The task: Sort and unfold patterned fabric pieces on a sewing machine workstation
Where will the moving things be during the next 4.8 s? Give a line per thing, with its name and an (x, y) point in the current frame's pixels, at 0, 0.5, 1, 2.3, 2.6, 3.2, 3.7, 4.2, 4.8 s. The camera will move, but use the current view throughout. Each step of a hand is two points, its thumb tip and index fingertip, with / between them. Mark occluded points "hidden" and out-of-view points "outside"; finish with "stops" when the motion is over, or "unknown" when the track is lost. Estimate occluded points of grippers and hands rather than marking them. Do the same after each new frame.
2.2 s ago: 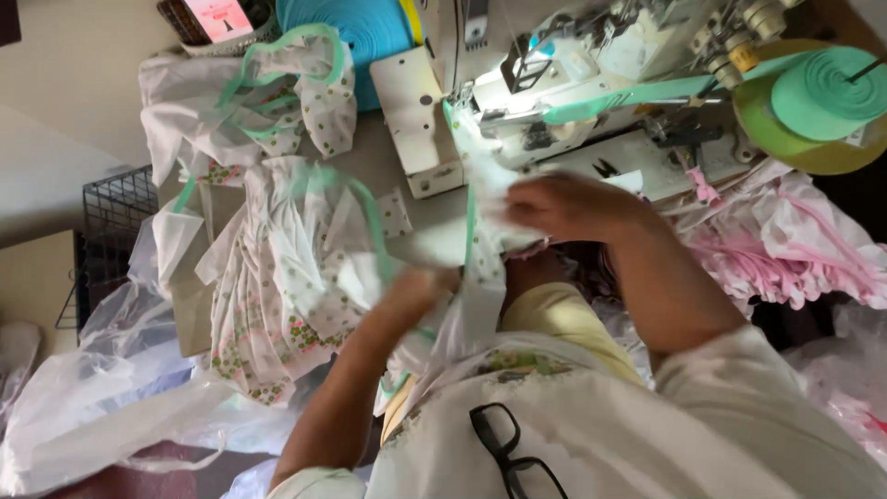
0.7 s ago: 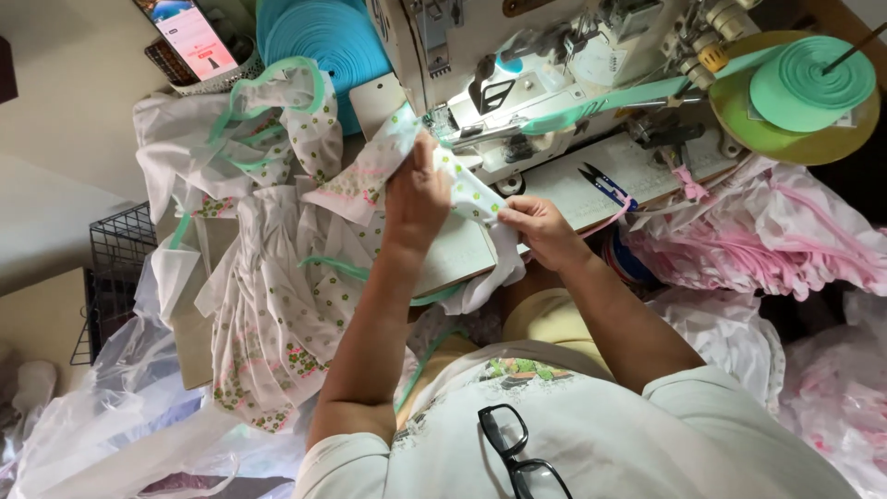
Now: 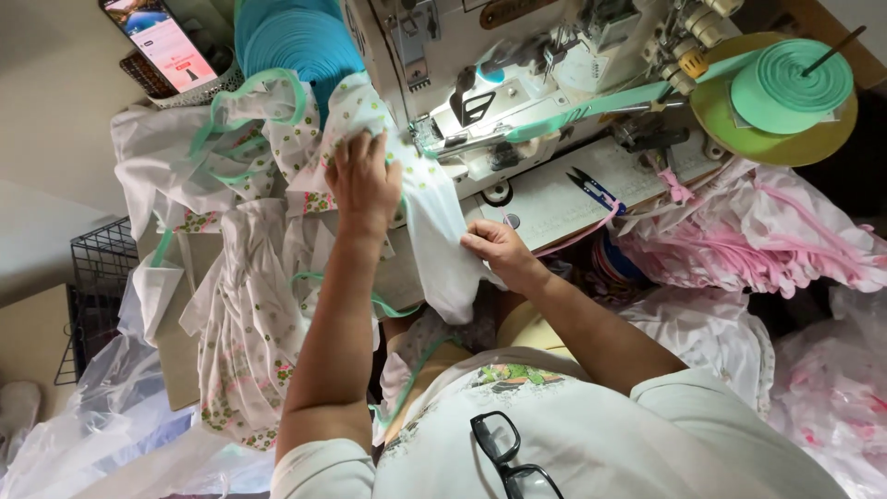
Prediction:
white floral dotted fabric piece: (413, 194) (414, 205) (414, 212) (344, 161) (347, 148) stops
white floral dotted fabric piece: hidden hidden hidden (293, 314) (292, 313) (284, 294) (273, 286) (306, 291) (362, 295)
left hand: (395, 165)/(383, 137) (443, 275)/(442, 253) (407, 261)/(414, 250) (220, 309)/(217, 300) (236, 302)/(219, 284) (317, 313)/(317, 296) (246, 300)/(240, 275) (256, 294)/(233, 271) (313, 315)/(314, 306)
right hand: (463, 236)/(464, 244) (464, 226)/(464, 229) (472, 219)/(465, 202) (299, 237)/(289, 214) (278, 269)/(284, 276) (295, 265)/(323, 264) (293, 227)/(304, 238) (335, 261)/(341, 263) (442, 312)/(440, 291)

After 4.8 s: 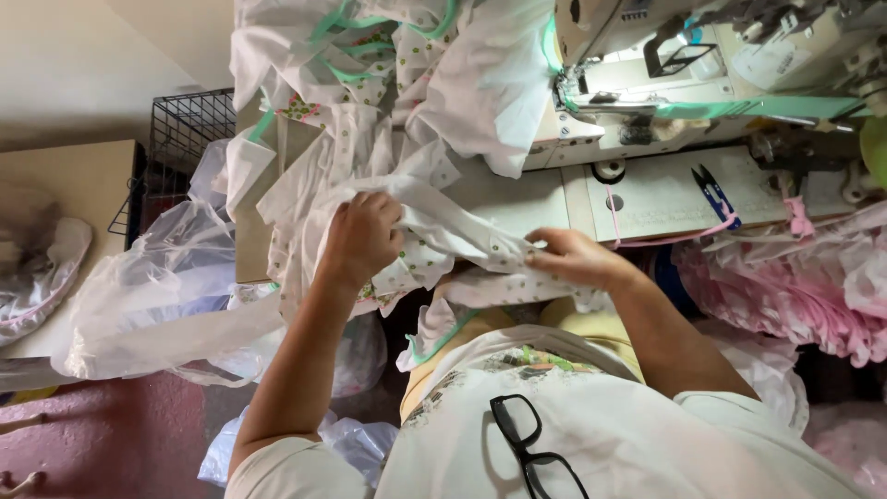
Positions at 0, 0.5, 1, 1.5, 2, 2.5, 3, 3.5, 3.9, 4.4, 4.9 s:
white floral dotted fabric piece: (437, 229) (414, 201) (454, 228) (406, 211) (376, 180) (442, 195) (441, 190) (453, 187) (503, 125) (514, 132) (524, 152)
left hand: (391, 232)/(394, 224) (352, 138)/(350, 132) (440, 202)/(453, 177) (323, 134)/(325, 125) (234, 56)/(234, 45) (550, 94)/(555, 89) (547, 146)/(553, 121) (529, 157)/(534, 152) (469, 107)/(459, 92) (518, 244)/(528, 243) (505, 248)/(521, 241)
right hand: (526, 266)/(523, 246) (532, 269)/(531, 270) (528, 278)/(526, 274) (480, 211)/(487, 214) (417, 152)/(415, 143) (539, 221)/(524, 207) (572, 235)/(569, 246) (585, 214)/(578, 224) (572, 206)/(571, 219) (551, 181)/(551, 172) (571, 168)/(565, 161)

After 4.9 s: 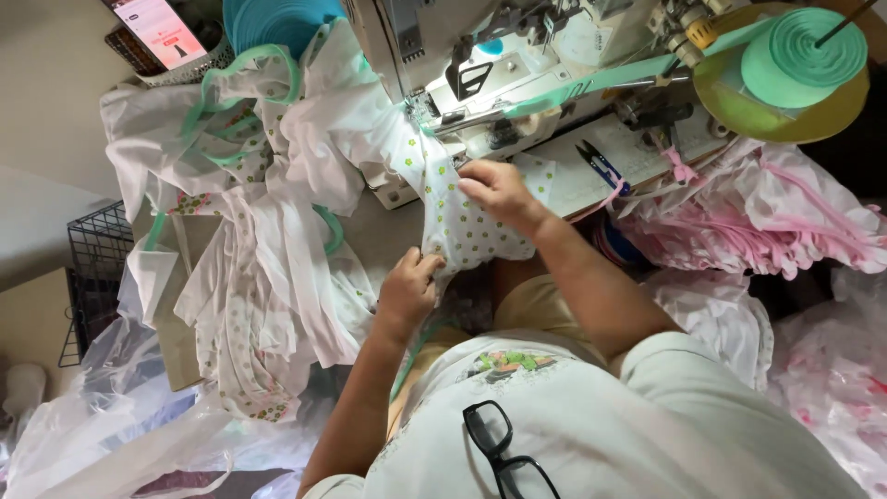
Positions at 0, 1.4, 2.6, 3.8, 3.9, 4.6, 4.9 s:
white floral dotted fabric piece: (423, 180) (339, 113) (337, 181) (373, 192) (370, 188) (414, 212) (417, 208)
left hand: (428, 278)/(441, 267) (373, 115)/(381, 92) (445, 277)/(436, 265) (442, 171)/(420, 149) (439, 163)/(423, 143) (451, 231)/(447, 206) (413, 193)/(388, 147)
right hand: (461, 187)/(455, 182) (442, 160)/(429, 156) (437, 234)/(436, 221) (474, 203)/(463, 196) (482, 195)/(470, 190) (474, 221)/(472, 219) (498, 242)/(494, 244)

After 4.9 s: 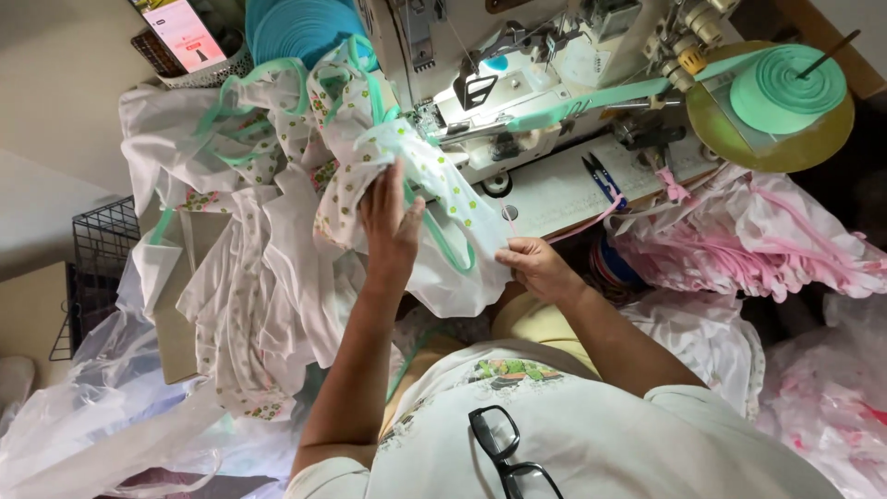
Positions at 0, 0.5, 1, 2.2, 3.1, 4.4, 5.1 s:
white floral dotted fabric piece: (423, 215) (405, 195) (393, 178) (332, 146) (336, 106) stops
white floral dotted fabric piece: hidden hidden hidden (280, 289) (296, 287) (360, 215) (382, 243)
left hand: (420, 200)/(398, 156) (387, 139)/(377, 107) (430, 271)/(445, 248) (216, 194)/(221, 192) (232, 255)/(235, 247) (296, 172)/(283, 171) (429, 198)/(416, 167)
right hand: (498, 253)/(495, 254) (467, 254)/(462, 259) (474, 242)/(465, 207) (346, 211)/(348, 195) (344, 245)/(338, 239) (401, 231)/(402, 222) (462, 261)/(457, 259)

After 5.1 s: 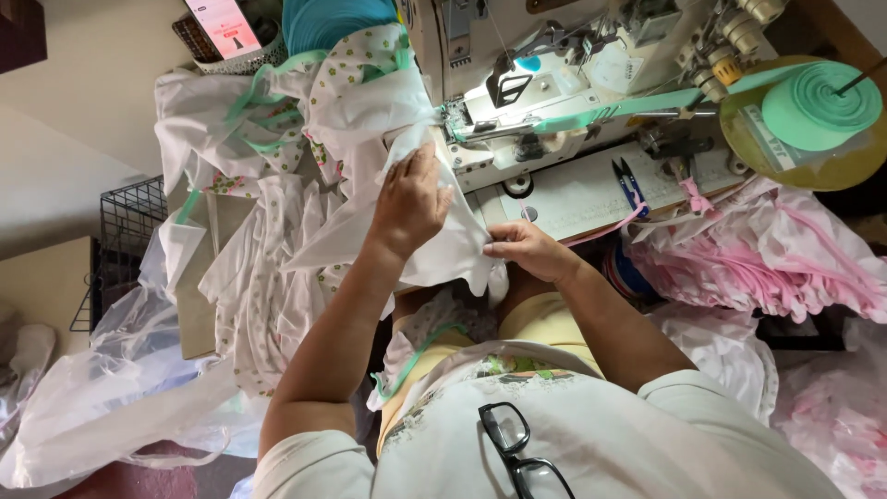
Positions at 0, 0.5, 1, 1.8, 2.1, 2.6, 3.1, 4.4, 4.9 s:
white floral dotted fabric piece: (402, 229) (406, 228) (427, 175) (434, 170) (434, 168) (434, 167) (432, 192) (375, 89) (404, 197)
left hand: (451, 188)/(440, 157) (465, 163)/(454, 136) (380, 172)/(369, 165) (507, 346)/(503, 327) (463, 254)/(467, 250) (456, 270)/(466, 250) (407, 185)/(426, 177) (372, 101)/(395, 69) (441, 236)/(439, 201)
right hand: (480, 252)/(475, 249) (498, 222)/(493, 226) (487, 224)/(483, 231) (491, 190)/(478, 162) (507, 240)/(506, 243) (465, 191)/(473, 205) (484, 197)/(481, 208) (459, 171)/(451, 149) (504, 264)/(504, 274)

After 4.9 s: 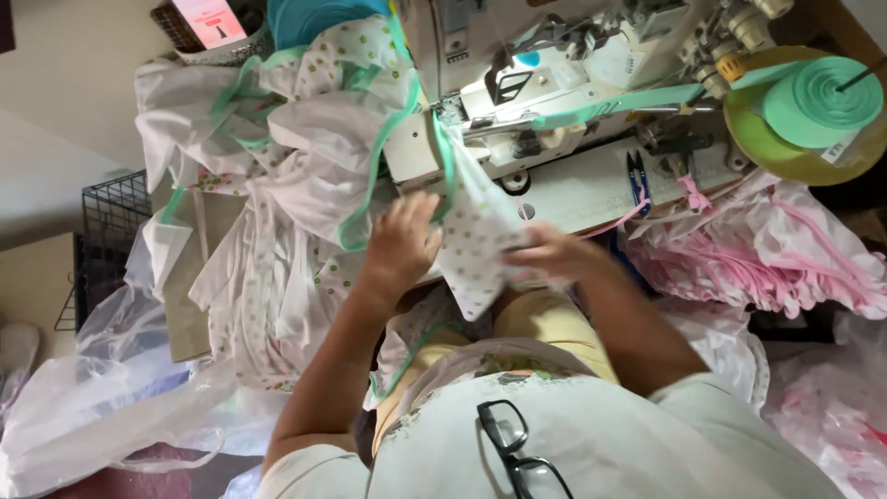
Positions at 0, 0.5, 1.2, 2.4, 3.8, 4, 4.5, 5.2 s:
white floral dotted fabric piece: (402, 194) (333, 222) (396, 218) (414, 176) (397, 151) (378, 120) (357, 101) (369, 105)
white floral dotted fabric piece: hidden hidden hidden hidden (264, 271) (264, 271) (293, 267) (218, 255)
left hand: (439, 233)/(437, 198) (435, 282)/(437, 267) (425, 170)/(435, 142) (413, 113)/(409, 89) (382, 161)/(397, 159) (375, 127)/(380, 106) (263, 278)/(252, 257) (119, 245)/(111, 228)
right hand: (504, 263)/(504, 272) (338, 217)/(328, 202) (456, 230)/(457, 230) (470, 213)/(469, 218) (472, 159)/(461, 152) (462, 155)/(453, 143) (315, 164)/(304, 139) (275, 245)/(256, 228)

